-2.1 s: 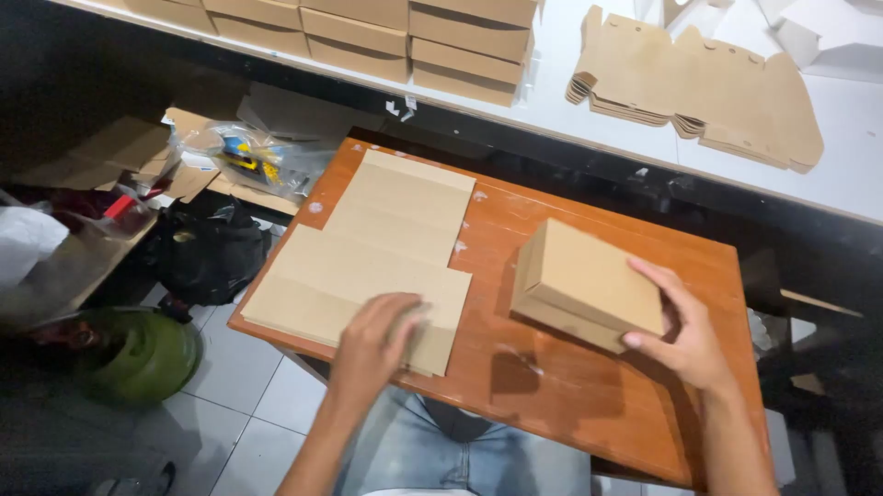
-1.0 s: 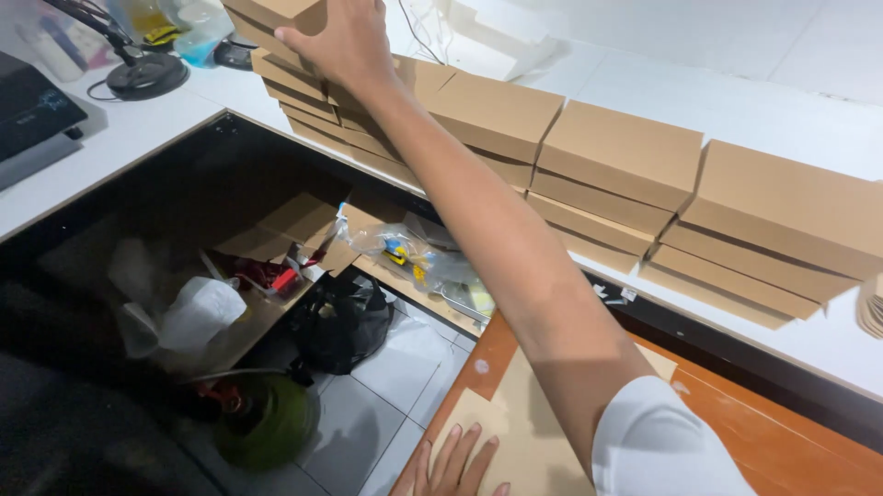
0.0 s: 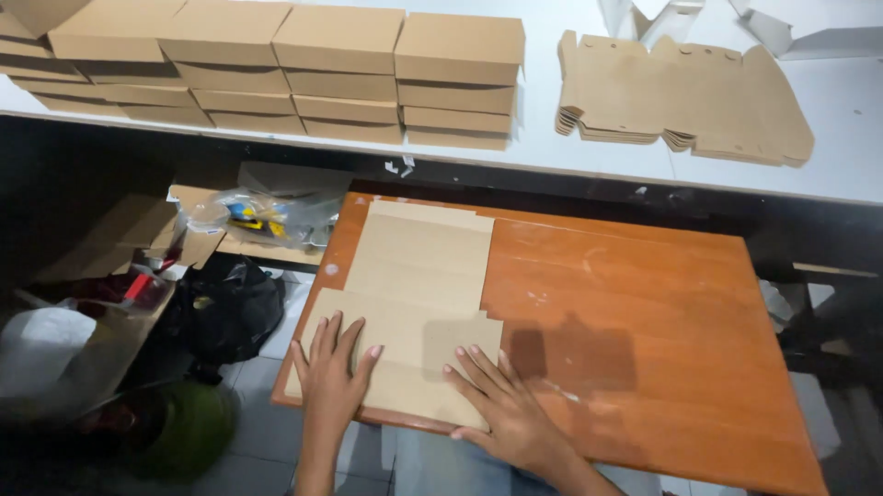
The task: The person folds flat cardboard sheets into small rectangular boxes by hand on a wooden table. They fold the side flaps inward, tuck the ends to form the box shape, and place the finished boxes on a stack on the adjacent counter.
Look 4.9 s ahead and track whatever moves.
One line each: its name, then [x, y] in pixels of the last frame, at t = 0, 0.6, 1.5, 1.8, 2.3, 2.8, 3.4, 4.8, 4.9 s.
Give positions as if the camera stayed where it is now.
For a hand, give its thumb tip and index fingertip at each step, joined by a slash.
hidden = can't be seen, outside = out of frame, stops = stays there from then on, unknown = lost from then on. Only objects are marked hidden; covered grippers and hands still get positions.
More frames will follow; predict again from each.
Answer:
die-cut brown cardboard sheet: [410, 314] [579, 357] [601, 353] [598, 351] [622, 391] [621, 391] [617, 365] stops
left hand: [378, 351]/[365, 324] [526, 431]/[527, 423] [592, 467]/[585, 397] [595, 470]/[588, 401] [563, 469]/[577, 439] [583, 461]/[566, 460] [602, 406]/[602, 363] [611, 420]/[589, 361] [615, 424]/[589, 362]
right hand: [452, 435]/[445, 370] [670, 452]/[660, 442] [606, 470]/[622, 414] [624, 465]/[660, 416] [645, 493]/[626, 467] [662, 481]/[642, 464] [650, 388]/[637, 363] [708, 419]/[710, 382] [710, 418]/[711, 379]

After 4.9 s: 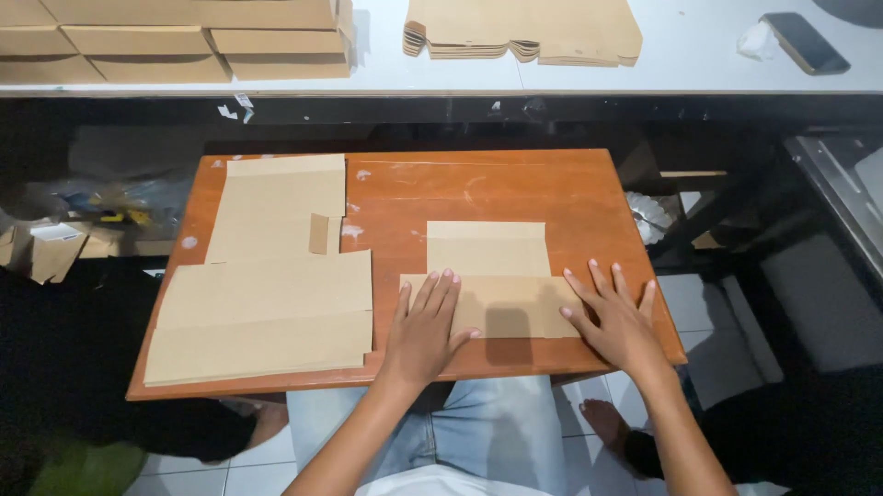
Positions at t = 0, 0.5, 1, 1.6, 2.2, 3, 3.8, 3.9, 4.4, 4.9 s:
die-cut brown cardboard sheet: [491, 284] [501, 273] [496, 317] [499, 326] [496, 326] [511, 305] [485, 309] [484, 308] stops
left hand: [482, 334]/[458, 284] [464, 328]/[473, 298] [517, 425]/[511, 382] [465, 252]/[450, 226] [451, 242]/[447, 230] [470, 212]/[460, 222] [464, 297]/[469, 258] [479, 295]/[472, 256] [466, 283]/[456, 250] [461, 280]/[449, 243]
right hand: [566, 311]/[568, 278] [517, 240]/[504, 193] [500, 258]/[491, 225] [513, 247]/[499, 238] [512, 225]/[505, 207] [525, 204]/[518, 197] [505, 289]/[508, 291] [508, 293]/[504, 291] [493, 286]/[477, 251] [481, 385]/[469, 342]

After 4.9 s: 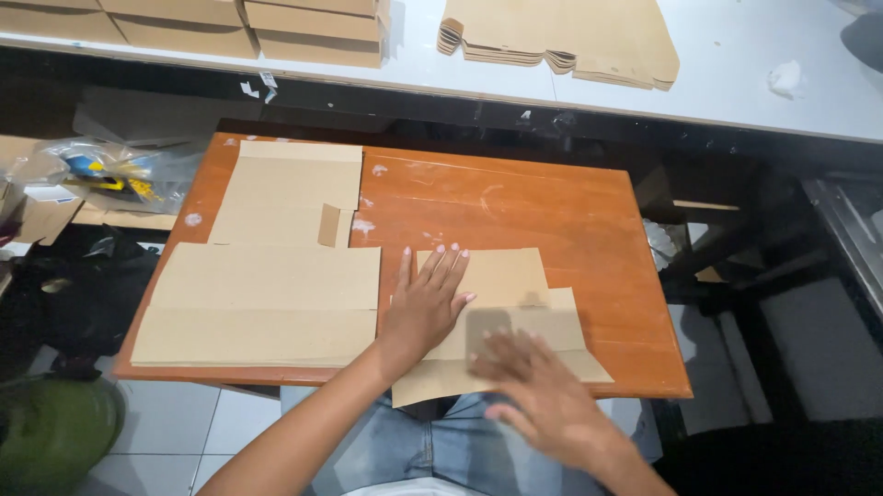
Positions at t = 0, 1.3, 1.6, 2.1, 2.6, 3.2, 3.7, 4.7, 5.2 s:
die-cut brown cardboard sheet: [490, 320] [505, 293] [507, 290] [504, 283] [504, 286] [505, 296] [492, 292] [487, 295] [501, 318]
left hand: [474, 292]/[466, 252] [432, 386]/[416, 354] [431, 387]/[420, 363] [473, 395]/[479, 365] [456, 388]/[463, 376] [475, 372]/[472, 325] [482, 386]/[473, 335] [426, 376]/[452, 377] [458, 341]/[451, 295]
right hand: [490, 405]/[480, 358] [494, 260]/[503, 224] [460, 400]/[458, 331] [519, 378]/[521, 315] [463, 410]/[462, 354] [493, 401]/[479, 383] [457, 361]/[449, 308] [449, 440]/[448, 332] [494, 429]/[458, 354]

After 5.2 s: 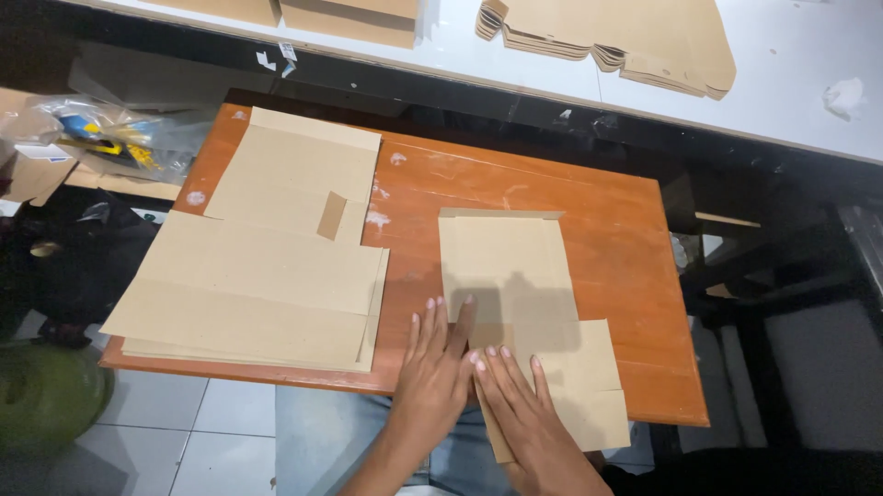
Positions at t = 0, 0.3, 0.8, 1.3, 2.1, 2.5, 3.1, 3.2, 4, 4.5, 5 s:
left hand: [474, 352]/[471, 302] [503, 351]/[492, 305] [499, 354]/[496, 325] [504, 357]/[494, 329] [517, 297]/[493, 244] [520, 319]/[497, 276] [517, 325]/[492, 276] [517, 323]/[492, 277] stops
right hand: [502, 444]/[472, 365] [469, 474]/[473, 375] [483, 334]/[466, 289] [483, 259]/[479, 217] [491, 250]/[492, 214] [485, 263]/[466, 231] [472, 251]/[462, 223] [459, 237]/[462, 210] [431, 222]/[435, 190] [480, 234]/[461, 206] [486, 258]/[464, 216]

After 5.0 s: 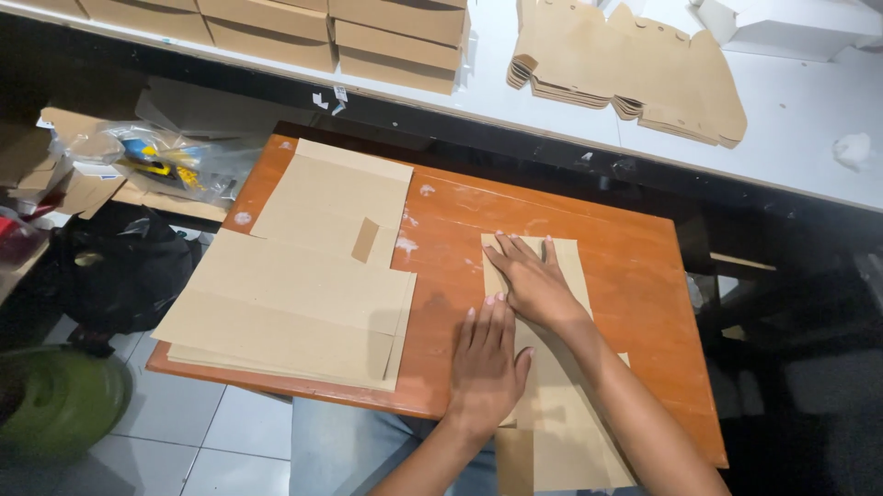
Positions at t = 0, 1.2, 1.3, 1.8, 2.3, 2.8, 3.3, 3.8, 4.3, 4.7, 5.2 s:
left hand: [530, 348]/[509, 304] [531, 352]/[519, 306] [531, 351]/[518, 306] [503, 347]/[520, 302] [542, 352]/[526, 330] [524, 344]/[506, 340] [531, 351]/[511, 302] [531, 348]/[515, 301] [530, 344]/[511, 303] [511, 352]/[514, 305] [542, 357]/[534, 314]
right hand: [505, 288]/[486, 247] [544, 271]/[548, 242] [546, 270]/[546, 241] [569, 268]/[587, 245] [549, 281]/[584, 264] [550, 282]/[580, 262] [561, 279]/[576, 241] [557, 275]/[564, 243] [541, 331]/[550, 305] [572, 354]/[597, 308] [565, 336]/[563, 317]

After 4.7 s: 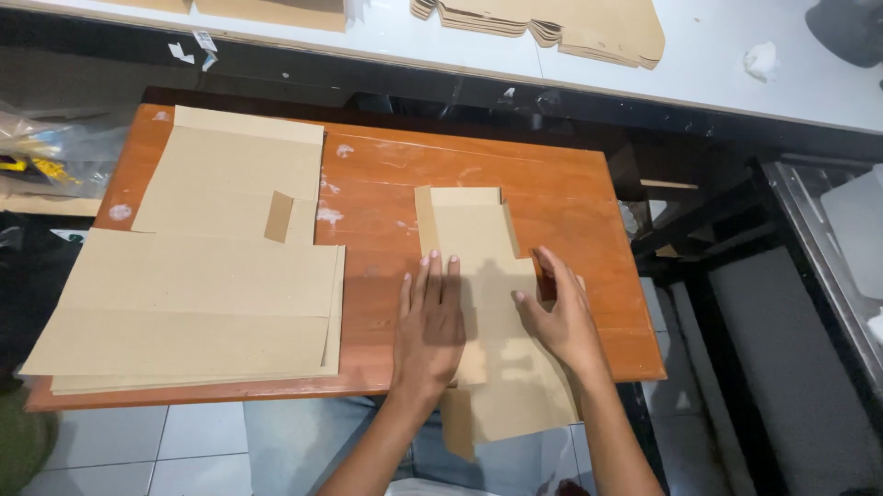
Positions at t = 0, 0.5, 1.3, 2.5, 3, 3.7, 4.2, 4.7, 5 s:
die-cut brown cardboard sheet: [490, 310] [488, 306] [459, 295] [454, 293] [452, 290] [454, 291] [453, 289] [445, 296] [440, 291]
left hand: [457, 309]/[454, 261] [487, 309]/[476, 267] [437, 289]/[432, 255] [453, 290]/[434, 252] [456, 290]/[434, 251] [454, 287]/[436, 251] [423, 391]/[420, 347] [479, 416]/[464, 332] [474, 417]/[446, 336]
right hand: [518, 301]/[537, 250] [509, 284]/[506, 265] [510, 324]/[546, 270] [527, 390]/[531, 350] [533, 375]/[559, 348] [516, 437]/[510, 407] [550, 381]/[542, 349] [507, 397]/[524, 317] [511, 349]/[499, 298]

